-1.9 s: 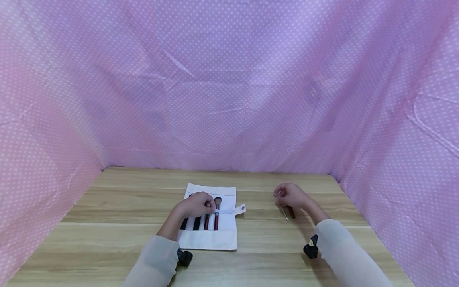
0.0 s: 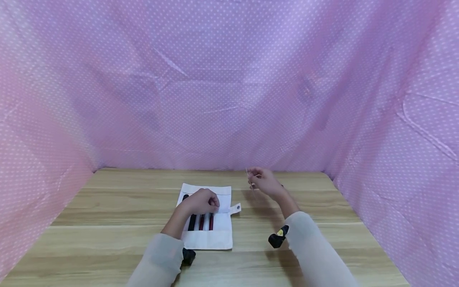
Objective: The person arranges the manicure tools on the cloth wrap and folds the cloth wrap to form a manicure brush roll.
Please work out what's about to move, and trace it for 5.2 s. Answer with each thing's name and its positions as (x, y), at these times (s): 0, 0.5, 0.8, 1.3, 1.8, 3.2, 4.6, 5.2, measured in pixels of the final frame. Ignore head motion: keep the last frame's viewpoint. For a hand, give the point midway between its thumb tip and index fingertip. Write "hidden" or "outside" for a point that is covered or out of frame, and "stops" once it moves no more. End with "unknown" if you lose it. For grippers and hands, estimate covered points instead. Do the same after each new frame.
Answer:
thin metal cuticle pusher: (250, 186) (234, 181) (226, 182) (220, 189) (220, 193) (218, 206) (217, 218) (217, 218)
right hand: (246, 175) (232, 169) (226, 171) (220, 177) (220, 181) (218, 197) (236, 188) (270, 186)

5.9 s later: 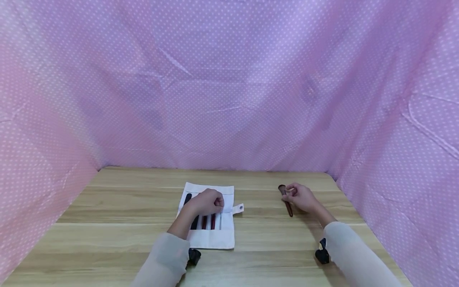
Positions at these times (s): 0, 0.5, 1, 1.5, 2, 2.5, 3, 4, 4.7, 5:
red-handled brush: (286, 200) (284, 200) (274, 192) (250, 181) (236, 182) (230, 189) (228, 191) (228, 201) (228, 211) (228, 212)
right hand: (284, 195) (279, 195) (269, 187) (247, 175) (233, 173) (228, 180) (226, 181) (227, 191) (228, 202) (228, 202)

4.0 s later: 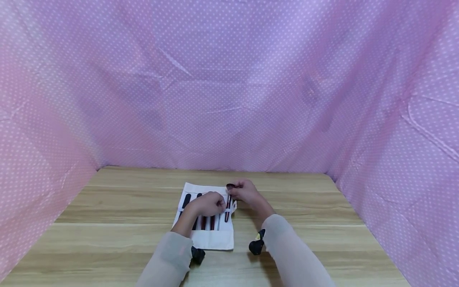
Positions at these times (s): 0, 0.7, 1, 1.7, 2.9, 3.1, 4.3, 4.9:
white cloth tool wrap: (206, 218) (206, 218) (206, 218) (206, 217) (205, 218) (205, 218) (214, 225) (215, 224)
red-handled brush: (229, 203) (230, 214) (230, 215) (233, 202) stops
left hand: (221, 212) (221, 212) (222, 213) (220, 206) (209, 202) (209, 203) (204, 217) (199, 220)
right hand: (227, 192) (227, 203) (227, 204) (232, 193) (208, 237) (206, 241) (232, 231) (229, 229)

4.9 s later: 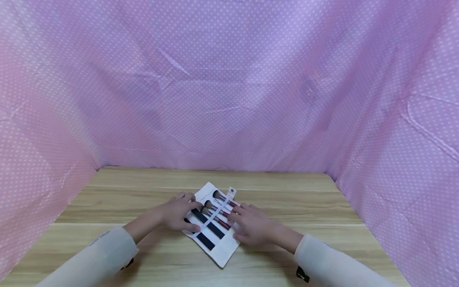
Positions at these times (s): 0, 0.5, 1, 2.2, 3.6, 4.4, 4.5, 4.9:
white cloth tool wrap: (214, 223) (227, 217) (229, 217) (234, 216) (234, 207) stops
left hand: (198, 220) (205, 229) (207, 234) (206, 235) (202, 209) (205, 208) (209, 209) (215, 218)
right hand: (228, 229) (248, 214) (241, 230) (251, 239) (260, 211) (260, 206) (258, 206) (256, 214)

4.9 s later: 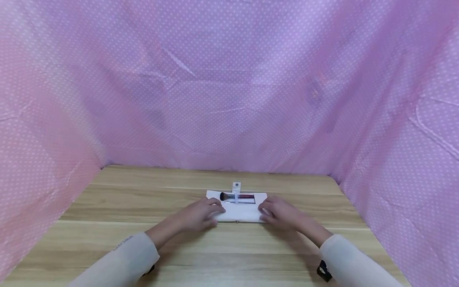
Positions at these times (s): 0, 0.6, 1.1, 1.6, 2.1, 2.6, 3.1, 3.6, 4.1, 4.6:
white cloth tool wrap: (237, 208) (237, 205) (236, 201) stops
left hand: (218, 219) (218, 213) (216, 201) (213, 193) (215, 194) (226, 194) (230, 193) stops
right hand: (259, 216) (258, 215) (258, 201) (257, 196) (257, 196) (253, 194) (238, 186) (235, 187) (236, 191) (237, 194)

